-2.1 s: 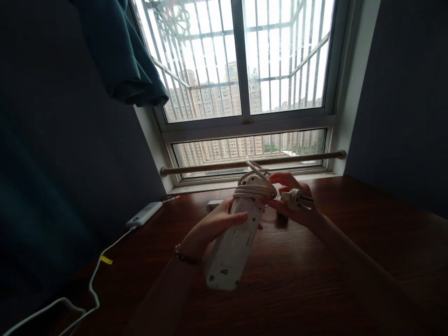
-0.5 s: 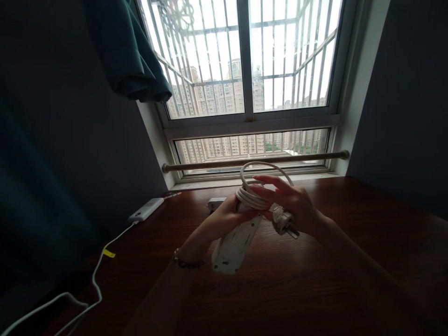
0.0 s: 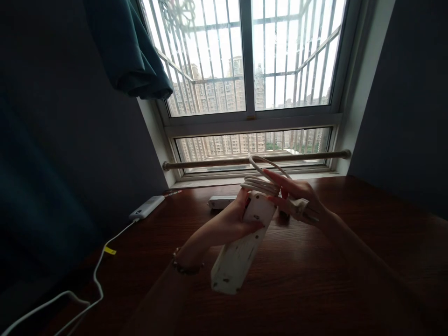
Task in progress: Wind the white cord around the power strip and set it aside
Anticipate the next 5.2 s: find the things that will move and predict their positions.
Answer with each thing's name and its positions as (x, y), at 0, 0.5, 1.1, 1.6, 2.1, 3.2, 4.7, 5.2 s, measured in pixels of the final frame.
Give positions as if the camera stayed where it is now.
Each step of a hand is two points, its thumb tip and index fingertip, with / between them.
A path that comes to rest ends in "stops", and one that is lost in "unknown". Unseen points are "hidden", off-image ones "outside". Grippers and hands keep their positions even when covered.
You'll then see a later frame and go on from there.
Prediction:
white power strip with cord and red switch: (243, 243) (260, 253) (250, 279) (261, 280) (249, 274) (254, 265) (258, 267) (275, 244)
left hand: (264, 226)/(262, 192) (248, 196)/(253, 193) (247, 195)/(241, 200) (248, 198)/(237, 201) (232, 193)/(230, 194) (254, 199)/(244, 192) (237, 184)/(243, 177) (263, 211)/(295, 244)
right hand: (272, 199)/(266, 172) (267, 197)/(263, 174) (276, 176)/(275, 187) (282, 179)/(284, 182) (308, 161)/(311, 163) (252, 208)/(256, 199) (274, 185)/(275, 173) (342, 147)/(308, 152)

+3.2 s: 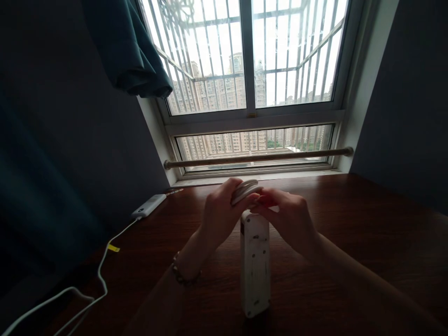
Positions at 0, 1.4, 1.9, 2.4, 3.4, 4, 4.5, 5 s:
white power strip with cord and red switch: (255, 263) (260, 265) (276, 242) (241, 223) (229, 220) (232, 219) (231, 218) (229, 216)
left hand: (255, 197)/(245, 190) (238, 182)/(244, 175) (265, 209)/(296, 242) (254, 231)/(253, 229) (233, 220)/(230, 223) (239, 226)/(237, 207) (226, 225)/(235, 211) (232, 232)/(234, 220)
right hand: (253, 206)/(258, 197) (275, 182)/(276, 170) (345, 144)/(310, 149) (340, 159)/(340, 163) (321, 215)/(322, 213) (319, 215)/(313, 210) (321, 209)/(317, 213) (325, 208)/(321, 210)

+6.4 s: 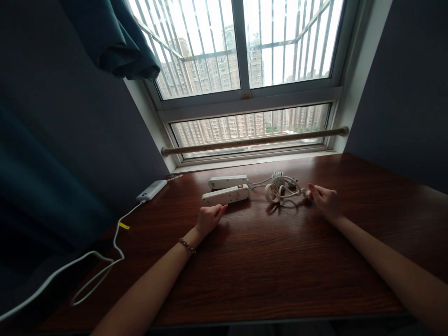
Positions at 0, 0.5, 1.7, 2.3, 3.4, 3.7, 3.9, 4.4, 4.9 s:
left hand: (225, 209)/(223, 214) (225, 210)/(228, 206) stops

